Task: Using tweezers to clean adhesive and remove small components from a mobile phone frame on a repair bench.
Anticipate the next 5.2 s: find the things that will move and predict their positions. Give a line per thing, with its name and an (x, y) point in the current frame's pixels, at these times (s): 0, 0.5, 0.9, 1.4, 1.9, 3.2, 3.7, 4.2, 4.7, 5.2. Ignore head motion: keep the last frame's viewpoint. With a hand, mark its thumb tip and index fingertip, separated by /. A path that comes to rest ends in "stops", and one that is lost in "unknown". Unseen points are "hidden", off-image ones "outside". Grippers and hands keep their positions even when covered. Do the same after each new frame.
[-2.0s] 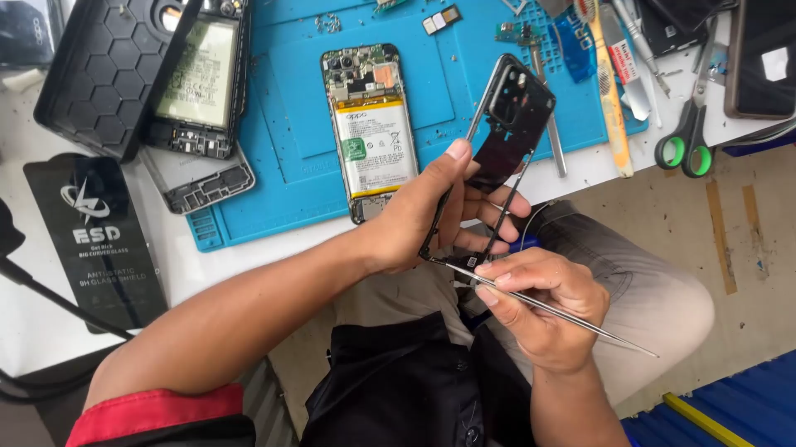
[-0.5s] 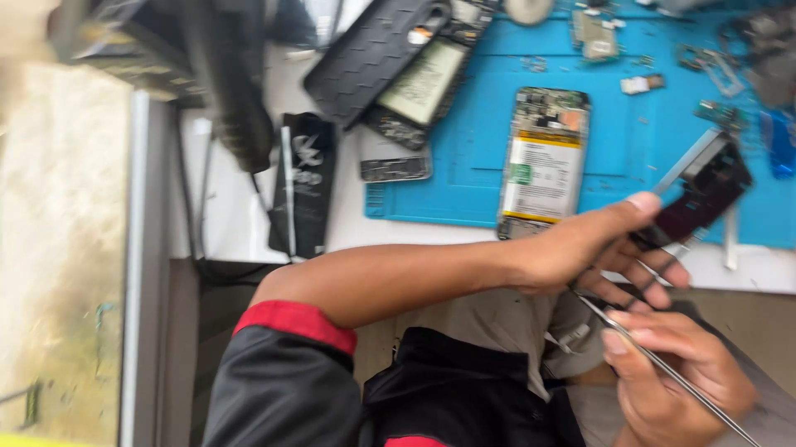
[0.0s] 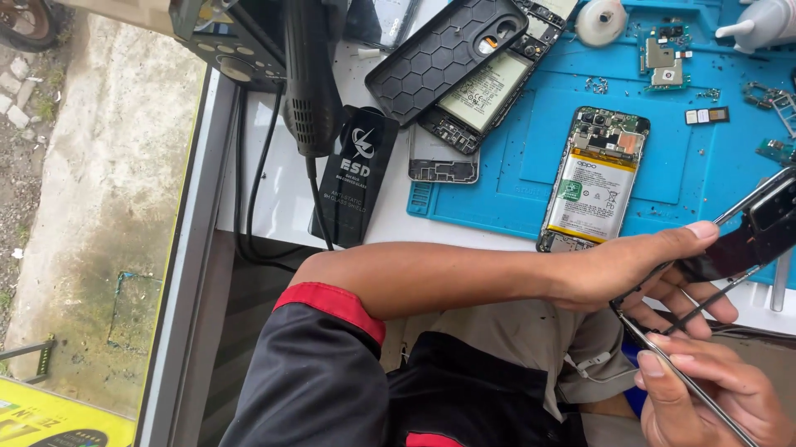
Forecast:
black phone frame: (719, 264) (717, 266) (701, 262) (699, 259) (707, 262) (727, 267) (713, 264) (710, 261) (712, 267) (705, 273)
long metal tweezers: (690, 385) (701, 398) (709, 425) (714, 423) (712, 421) (765, 432) (715, 415) (706, 413) (709, 423) (703, 424)
left hand: (709, 224)/(738, 284) (709, 226)/(731, 281) (691, 228)/(722, 283) (688, 227)/(721, 281) (695, 230)/(720, 283) (727, 230)/(741, 282) (706, 221)/(738, 280) (697, 224)/(731, 284) (702, 232)/(732, 285) (702, 238)/(729, 284)
right hand: (649, 348)/(677, 362) (641, 350)/(672, 361) (630, 360)/(655, 368) (634, 358)/(657, 365) (632, 357)/(659, 363) (693, 369)/(722, 379) (648, 366)/(674, 364) (631, 355)/(660, 359) (630, 357)/(657, 360) (626, 360)/(645, 359)

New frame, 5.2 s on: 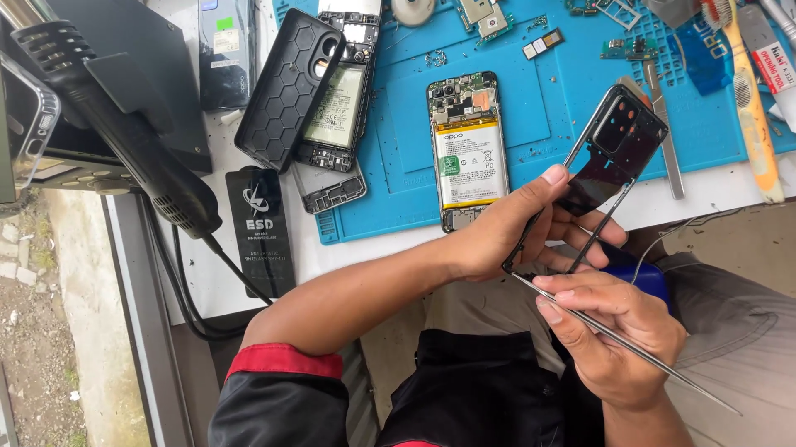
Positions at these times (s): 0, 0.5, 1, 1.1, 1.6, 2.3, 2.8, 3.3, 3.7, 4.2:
long metal tweezers: (624, 341) (642, 343) (641, 339) (639, 338) (640, 336) (638, 336) (633, 337) (628, 341) (633, 339) (659, 346)
right hand: (546, 306)/(558, 299) (555, 304)/(572, 298) (554, 308)/(573, 301) (552, 308)/(574, 299) (557, 306)/(574, 296) (554, 305)/(570, 295) (555, 302)/(570, 294) (554, 307)/(576, 300) (562, 306)/(584, 302) (578, 318)/(598, 314)

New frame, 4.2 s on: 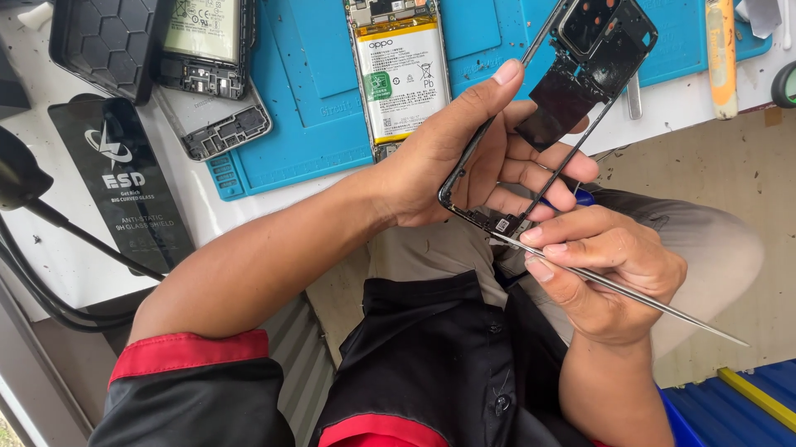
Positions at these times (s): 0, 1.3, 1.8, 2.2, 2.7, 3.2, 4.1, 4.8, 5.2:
black phone frame: (547, 122) (556, 124) (554, 121) (554, 122) (551, 123) (553, 121) (554, 123) (557, 115) (550, 104)
long metal tweezers: (617, 288) (589, 288) (621, 290) (601, 288) (625, 287) (593, 282) (596, 283) (616, 281) (634, 275)
left hand: (513, 66)/(586, 132) (517, 79)/(577, 136) (514, 73)/(584, 124) (516, 74)/(577, 132) (513, 72)/(569, 133) (514, 75)/(557, 134) (517, 82)/(583, 126) (516, 71)/(580, 130) (505, 65)/(576, 114)
right hand: (532, 263)/(554, 258) (498, 251)/(521, 251) (526, 256)/(547, 254) (506, 250)/(527, 248) (521, 254)/(545, 249) (494, 243)/(516, 241) (497, 246)/(519, 239) (512, 247)/(530, 241) (526, 245)/(546, 239)

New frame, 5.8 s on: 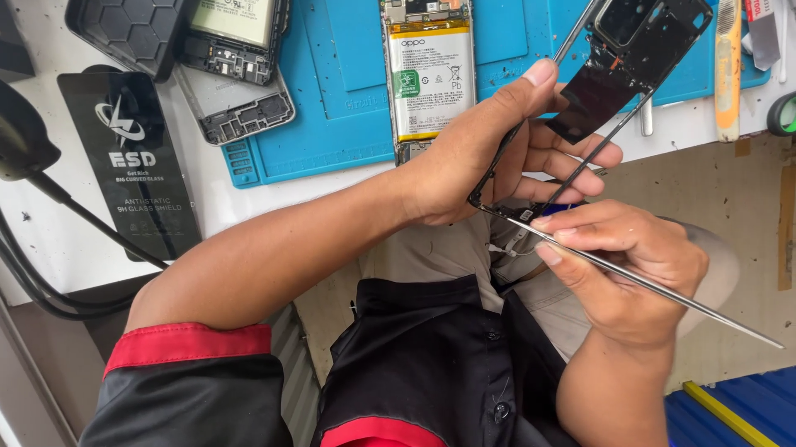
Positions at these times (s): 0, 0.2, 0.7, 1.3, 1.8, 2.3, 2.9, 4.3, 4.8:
black phone frame: (582, 112) (585, 116) (587, 118) (589, 122) (592, 127) (593, 127) (586, 122) (582, 111) (581, 118)
long metal tweezers: (642, 282) (613, 282) (622, 282) (636, 280) (639, 287) (643, 297) (630, 292) (609, 282) (612, 287)
left hand: (545, 64)/(599, 119) (551, 74)/(603, 120) (552, 79)/(608, 120) (554, 83)/(598, 131) (556, 88)/(589, 135) (557, 86)/(598, 136) (551, 81)/(592, 133) (550, 73)/(603, 121) (553, 77)/(603, 122)
right hand: (542, 247)/(566, 243) (515, 241)/(541, 240) (516, 242)/(539, 240) (518, 241)/(538, 238) (521, 243)/(540, 245) (524, 247)/(545, 250) (516, 242)/(540, 245) (518, 238)/(540, 238) (525, 241)/(542, 242)

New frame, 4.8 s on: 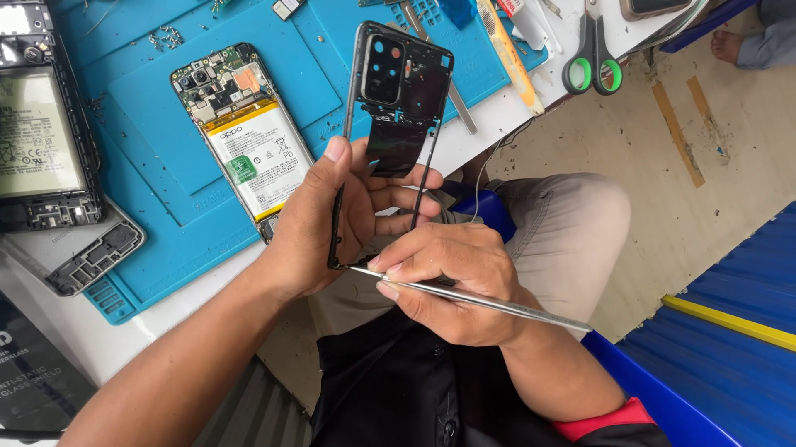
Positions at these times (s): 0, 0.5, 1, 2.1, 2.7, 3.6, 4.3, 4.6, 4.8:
black phone frame: (391, 159) (393, 157) (389, 152) (392, 158) (393, 160) (390, 159) (415, 174) (401, 176) (393, 171)
long metal tweezers: (468, 297) (455, 304) (457, 304) (471, 295) (496, 313) (454, 323) (479, 275) (491, 253) (528, 235)
left hand: (339, 143)/(420, 150) (344, 141)/(420, 149) (340, 136)/(416, 147) (347, 137)/(427, 149) (352, 137)/(426, 152) (350, 139)/(416, 153) (382, 179)/(428, 149) (359, 168)/(423, 151) (343, 153)/(428, 148)
right hand: (383, 285)/(397, 280) (367, 286)/(381, 279) (369, 283)/(391, 277) (392, 287)/(406, 271) (419, 269)/(426, 251) (381, 286)/(383, 246) (382, 265)/(392, 278) (417, 254)/(428, 295) (470, 240)/(467, 250)

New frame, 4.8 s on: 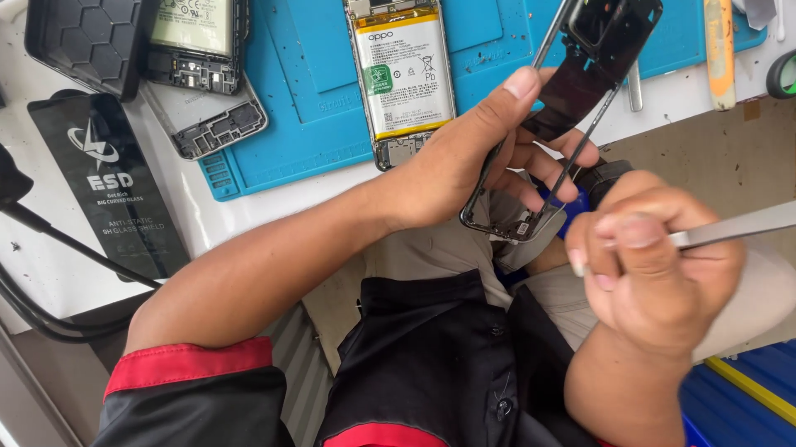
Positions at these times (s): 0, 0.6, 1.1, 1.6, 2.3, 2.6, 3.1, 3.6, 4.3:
black phone frame: (556, 118) (551, 110) (546, 99) stops
long metal tweezers: (703, 235) (598, 271) (534, 293) (574, 315) (552, 297) (642, 328) (559, 310) (585, 329) (495, 305)
left hand: (524, 77)/(595, 105) (519, 62)/(591, 95) (506, 56)/(577, 78) (509, 60)/(582, 80) (513, 61)/(583, 79) (515, 60)/(586, 79) (512, 60)/(584, 84) (516, 69)/(584, 84) (518, 70)/(575, 74)
right hand: (621, 221)/(605, 232) (502, 243)/(539, 210) (515, 222)/(528, 219) (516, 235)/(546, 218) (524, 228)/(533, 222) (601, 245)/(560, 238) (515, 226)/(532, 222) (553, 252)/(529, 249) (491, 212)/(488, 216)

